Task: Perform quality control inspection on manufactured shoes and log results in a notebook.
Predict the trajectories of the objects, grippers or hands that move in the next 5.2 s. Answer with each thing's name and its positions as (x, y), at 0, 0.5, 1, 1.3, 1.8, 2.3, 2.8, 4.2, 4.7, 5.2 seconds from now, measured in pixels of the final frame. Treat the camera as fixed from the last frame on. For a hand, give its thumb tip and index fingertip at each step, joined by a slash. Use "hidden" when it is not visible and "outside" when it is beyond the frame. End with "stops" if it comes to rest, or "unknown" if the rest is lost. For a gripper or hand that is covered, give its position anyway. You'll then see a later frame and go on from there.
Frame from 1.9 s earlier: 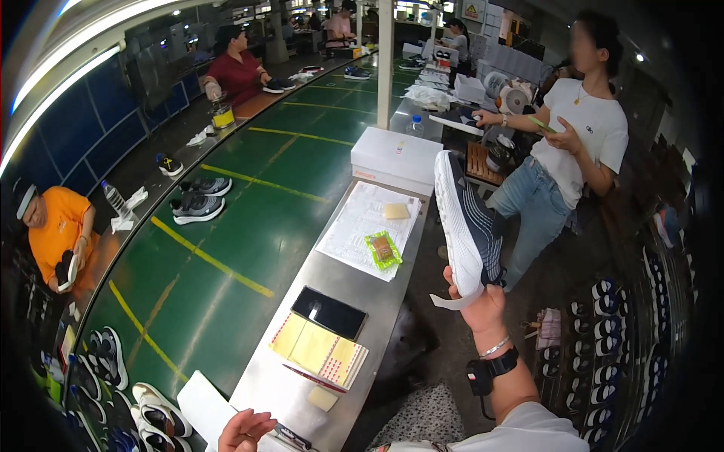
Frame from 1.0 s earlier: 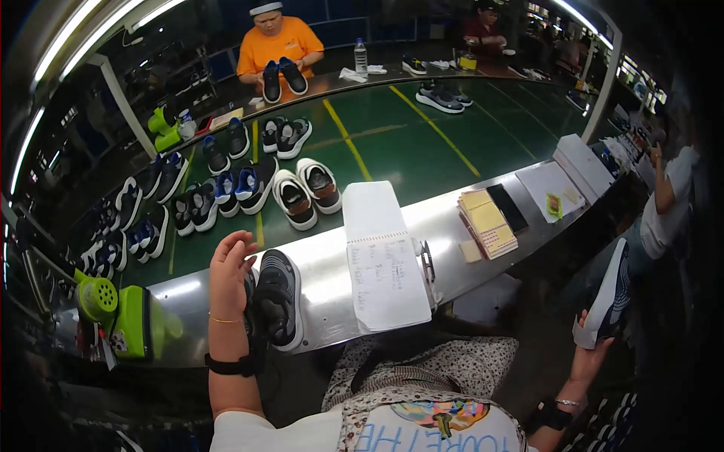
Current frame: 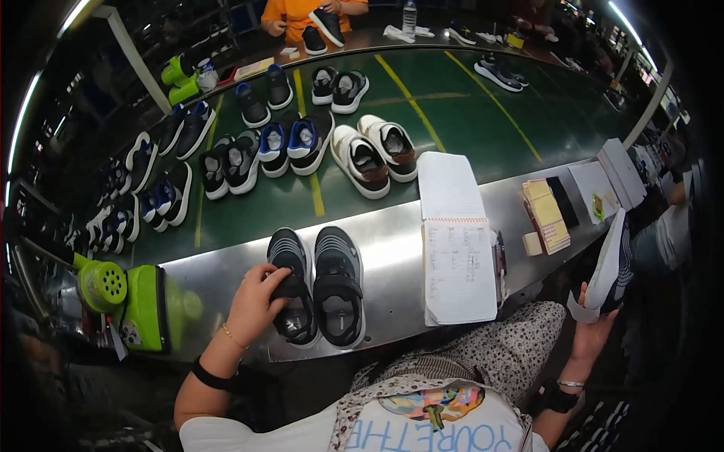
dark striped sneaker with paper tag: (611, 267) (606, 245) (616, 260) (624, 275) (662, 333) (658, 354) (648, 384) (652, 314) (590, 193) (580, 194)
pair of black striped sneakers: (316, 287) (307, 288) (203, 321) (186, 322) stops
white spiral notebook: (457, 249) (457, 249) (457, 249) (436, 238) (426, 245) (432, 249) (427, 253) (422, 309) (422, 298) (422, 301)
left hand: (285, 301)/(287, 273) (337, 349)/(318, 326) (257, 294)/(242, 260) (420, 239)/(408, 204) (414, 222)/(391, 192) (416, 234)/(395, 207) (423, 228)/(418, 200) (380, 275)/(394, 269) (377, 278)/(391, 265) (377, 282)/(390, 269)
right hand: (617, 308)/(603, 284) (615, 287)/(594, 266) (613, 305)/(612, 285) (616, 322)/(621, 302) (644, 357)/(647, 353) (643, 371)/(643, 371) (641, 395)/(641, 389) (634, 341)/(648, 330) (589, 212)/(598, 204) (577, 213)/(590, 199)

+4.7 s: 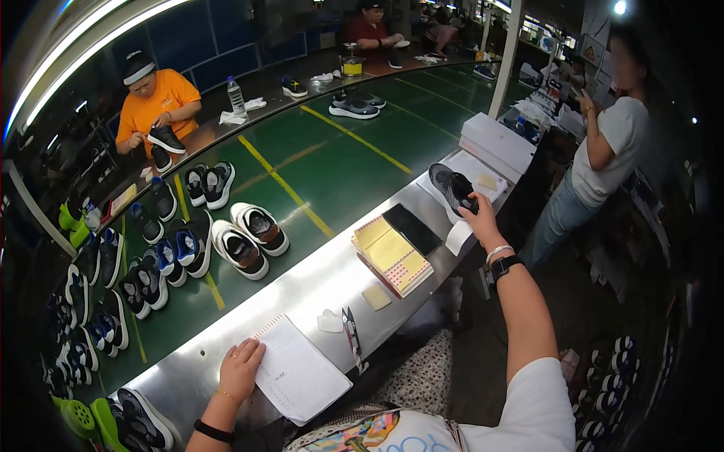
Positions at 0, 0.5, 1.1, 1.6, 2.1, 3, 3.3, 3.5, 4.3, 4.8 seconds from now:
dark striped sneaker with paper tag: (452, 192) (444, 197) (424, 214) stops
white spiral notebook: (296, 368) (296, 371) (285, 371) (288, 375) (303, 343) (295, 340) (295, 340) (295, 340) (288, 350) (292, 356)
white sneaker with brown heel (left shoe): (239, 250) (239, 250) (239, 250) (239, 250) (239, 250) (239, 250) (238, 244) (236, 246) (190, 410) (202, 412)
white sneaker with brown heel (right shoe): (259, 228) (259, 228) (259, 228) (259, 228) (259, 228) (259, 228) (263, 225) (262, 226) (228, 399) (223, 397)
beige eraser block: (377, 297) (377, 297) (377, 297) (377, 297) (377, 297) (317, 336) (312, 341) stops
left hand: (254, 362)/(262, 348) (254, 365)/(261, 351) (245, 354)/(249, 340) (257, 365)/(265, 350) (270, 350)/(287, 327) (273, 285)/(262, 264) (290, 242)/(272, 231) (271, 233)/(257, 232) (245, 438)/(227, 421) (206, 423)/(180, 406)
right hand: (461, 211)/(470, 196) (450, 216)/(461, 195) (390, 255)/(386, 228) (331, 332)/(315, 320) (364, 281)/(356, 266) (327, 359)/(319, 337) (307, 379)/(298, 359) (306, 379)/(297, 360) (283, 390)/(273, 362) (239, 412)/(237, 382)

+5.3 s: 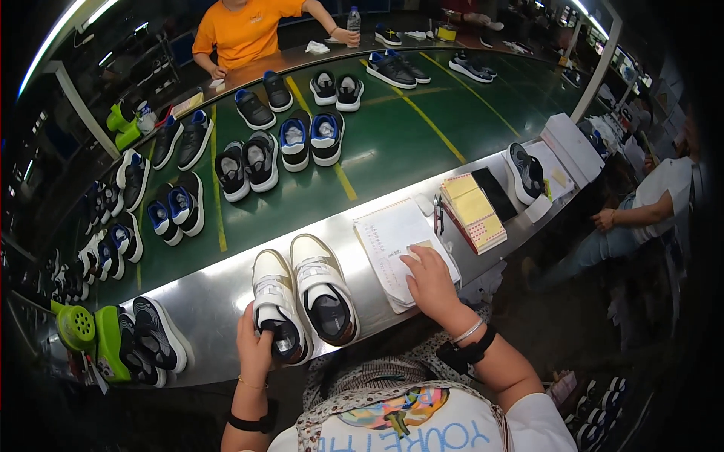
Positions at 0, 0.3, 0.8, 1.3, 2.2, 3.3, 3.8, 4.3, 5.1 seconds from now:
white spiral notebook: (404, 251) (397, 252) (396, 265) stops
white sneaker with brown heel (left shoe): (281, 306) (278, 307) (265, 311) (262, 290) (242, 306) (270, 301) (261, 308) (392, 94) (427, 82)
white sneaker with brown heel (right shoe): (324, 289) (324, 289) (324, 289) (319, 296) (297, 309) (315, 279) (296, 288) (416, 85) (457, 91)
pair of black sneakers with blue lining: (311, 138) (311, 138) (311, 138) (311, 138) (311, 138) (311, 138) (311, 138) (311, 138) (327, 139)
beige eraser block: (421, 249) (413, 255) (422, 267) stops
left hand: (269, 328)/(254, 304) (273, 329)/(252, 306) (260, 329)/(249, 317) (270, 325)/(257, 312) (251, 338)/(260, 318) (235, 313)/(227, 297) (249, 340)/(240, 324) (255, 352)/(248, 345) (227, 343)/(218, 336)
right hand: (410, 278)/(403, 258) (425, 265)/(407, 247) (350, 298)/(350, 266) (320, 315)/(326, 277) (324, 337)/(311, 312) (334, 281)/(330, 271) (301, 362)/(296, 340) (413, 115)/(411, 86) (328, 190)/(340, 161)

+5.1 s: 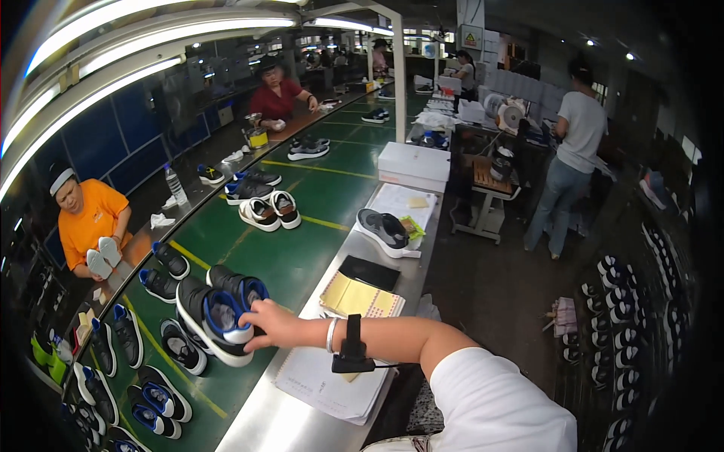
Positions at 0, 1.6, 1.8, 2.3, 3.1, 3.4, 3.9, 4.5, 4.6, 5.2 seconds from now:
white spiral notebook: (331, 379) (331, 379) (333, 384) (329, 393) (333, 402) (335, 405) (323, 400) (308, 405) (305, 402) (311, 398)
pair of black sneakers with blue lining: (223, 313) (285, 449) outside outside stops
beige eraser block: (353, 357) (353, 357) (349, 369) (348, 372) (357, 364) stops
left hand: outside outside outside (334, 416)/(312, 399) (346, 429)/(328, 409) (318, 406)/(310, 402) (279, 397)/(278, 391) (252, 394)/(255, 389) stops
right hand: (249, 351)/(242, 325) (308, 433)/(299, 421) (345, 412)/(331, 389) (356, 392)/(347, 369) (362, 381)/(347, 370) (351, 374)/(333, 365) (323, 356)/(322, 350) (362, 387)/(357, 391) (358, 382)/(351, 381) (320, 364)/(322, 360)

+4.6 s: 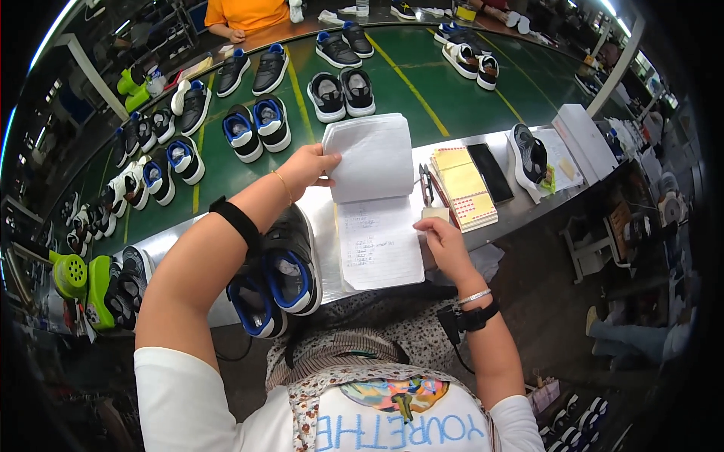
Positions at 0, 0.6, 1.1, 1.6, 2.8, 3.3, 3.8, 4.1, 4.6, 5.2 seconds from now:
white spiral notebook: (374, 203) (379, 207) (380, 209) (374, 213) (372, 224) (370, 224) (365, 223) (370, 226) (371, 227) (385, 210)
left hand: (342, 155)/(345, 158) (345, 159)/(347, 165) (338, 164)/(343, 167) (333, 185)/(340, 182) (325, 199)/(334, 199) (316, 197)/(316, 203) (318, 199)/(321, 201) (326, 202)/(337, 198) (323, 203)/(334, 199) (348, 169)/(352, 169)
right hand: (425, 231)/(420, 224) (412, 190)/(415, 191) (406, 198)/(412, 200) (402, 196)/(406, 197) (398, 214)/(404, 214) (397, 213)/(403, 213) unknown

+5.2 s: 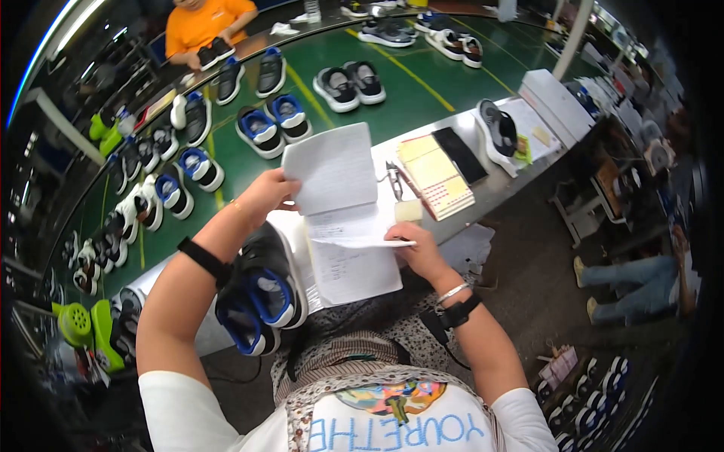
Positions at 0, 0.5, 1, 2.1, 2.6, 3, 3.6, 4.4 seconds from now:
white spiral notebook: (343, 217) (329, 211) (331, 230) (312, 228) (304, 227) (301, 237) (296, 239) (282, 239)
left hand: (298, 185)/(304, 184) (289, 172)/(294, 171) (290, 192)/(295, 196) (263, 176)/(269, 182) (257, 181)/(263, 186) (261, 201)/(274, 195) (258, 211)/(265, 201) (250, 208)/(254, 200)
right hand: (392, 242)/(387, 237) (387, 239)/(382, 230) (373, 212)/(372, 206) (363, 215)/(362, 208) (359, 264)/(353, 264) (339, 206)/(343, 200) (336, 285)/(333, 273) (325, 300)/(322, 285)

